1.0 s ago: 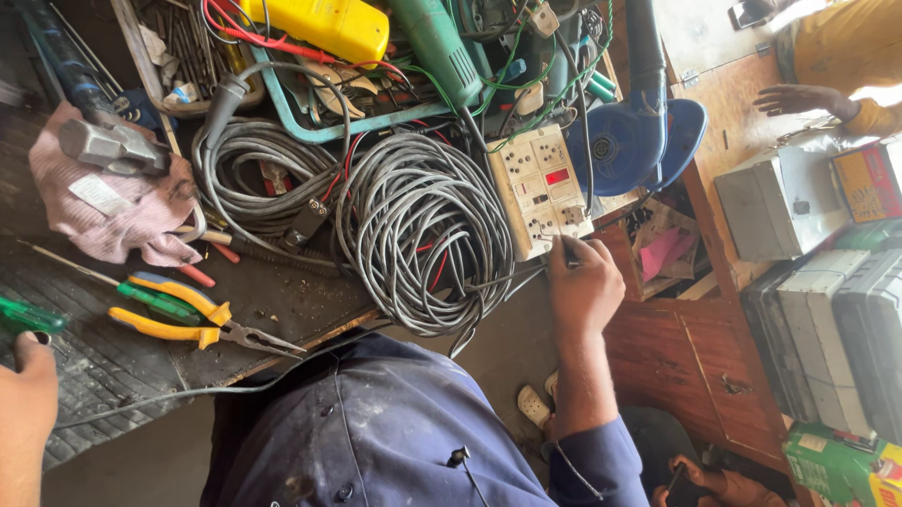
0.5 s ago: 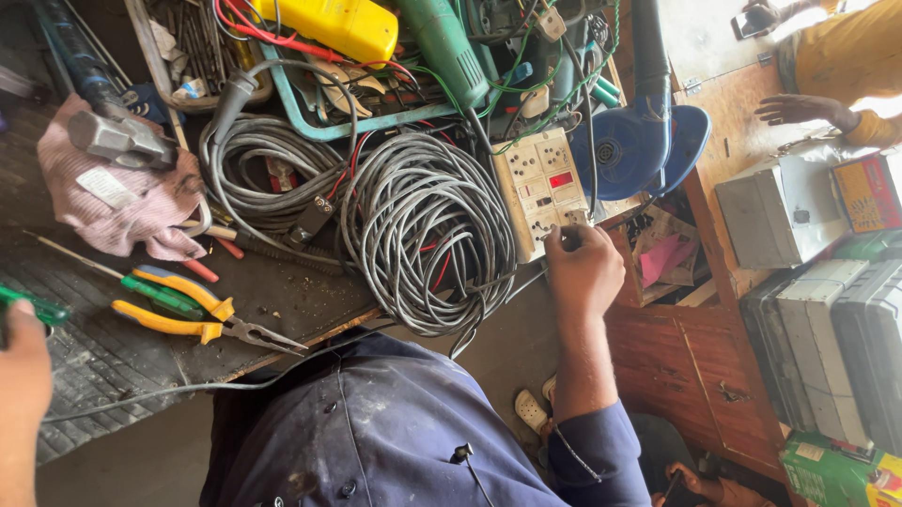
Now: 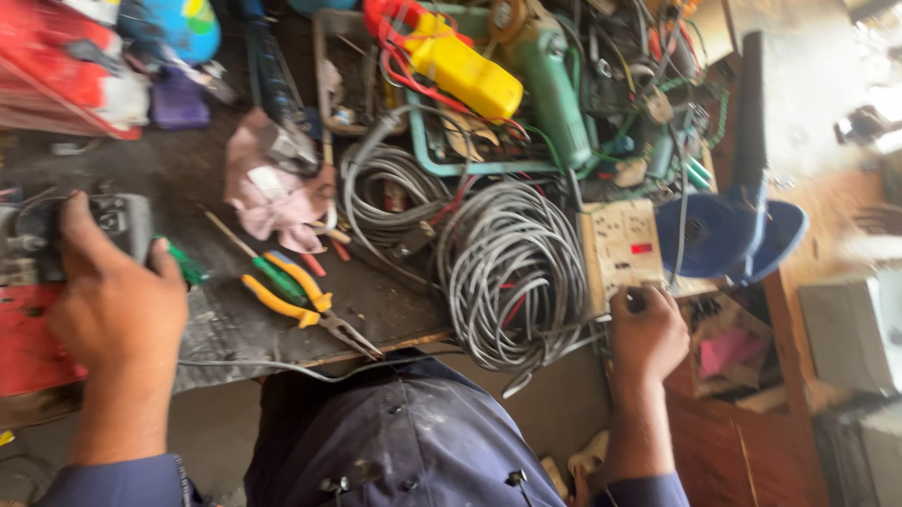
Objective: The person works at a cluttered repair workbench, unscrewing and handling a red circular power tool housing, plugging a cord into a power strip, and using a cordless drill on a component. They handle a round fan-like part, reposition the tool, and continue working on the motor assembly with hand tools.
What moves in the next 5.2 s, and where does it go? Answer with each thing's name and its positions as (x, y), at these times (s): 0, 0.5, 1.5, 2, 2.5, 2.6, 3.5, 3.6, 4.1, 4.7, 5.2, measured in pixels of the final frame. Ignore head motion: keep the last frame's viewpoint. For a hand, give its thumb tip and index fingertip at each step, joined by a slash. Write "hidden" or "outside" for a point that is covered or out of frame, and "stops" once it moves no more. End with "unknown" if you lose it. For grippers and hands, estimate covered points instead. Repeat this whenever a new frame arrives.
red rotary hammer drill: (31, 282) outside outside outside outside outside outside outside outside outside outside
black plug with grey cord: (636, 300) (632, 294) (620, 286) (620, 284) hidden hidden hidden hidden hidden hidden hidden
left hand: (161, 244)/(63, 196) (164, 238)/(74, 181) (160, 238)/(78, 181) (159, 240)/(87, 180) (134, 269)/(47, 221) (73, 323)/(17, 300) outside outside outside outside outside
right hand: (625, 287)/(632, 291) (618, 281)/(626, 288) (602, 256)/(604, 262) (598, 259)/(600, 258) (599, 250)/(618, 246) (510, 266)/(528, 255) (100, 256)/(79, 212) (101, 250)/(82, 206) (86, 247)/(83, 194) (77, 262)/(79, 215) (91, 269)/(76, 219)

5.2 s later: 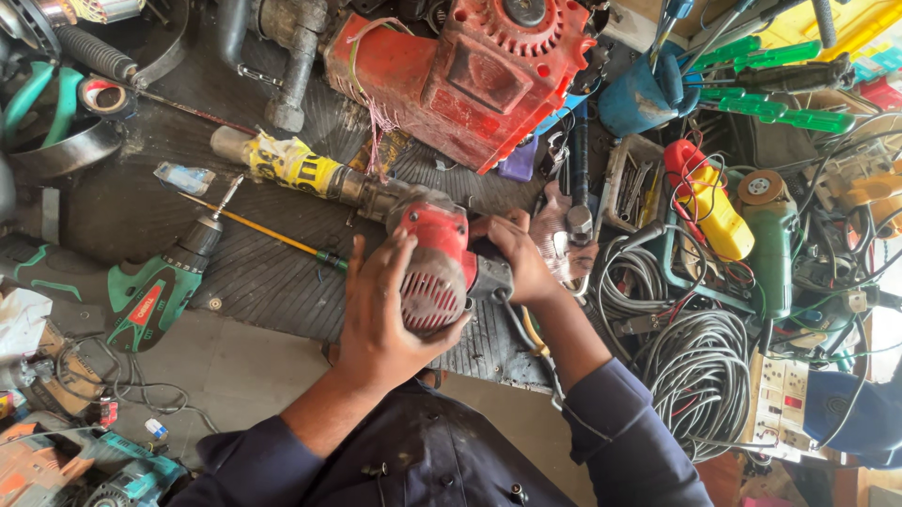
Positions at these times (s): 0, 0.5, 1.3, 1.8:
red rotary hammer drill: (420, 225) (428, 271) (474, 302) (474, 302)
large coil of grey cable: (696, 382) (696, 382) (663, 376) (753, 399)
left hand: (466, 312)/(405, 242) (419, 375)/(402, 308) (579, 415)/(596, 405) (656, 492)/(649, 447)
right hand: (463, 275)/(470, 237) (563, 365)/(580, 346) (687, 434)/(682, 433) (794, 470)/(851, 488)

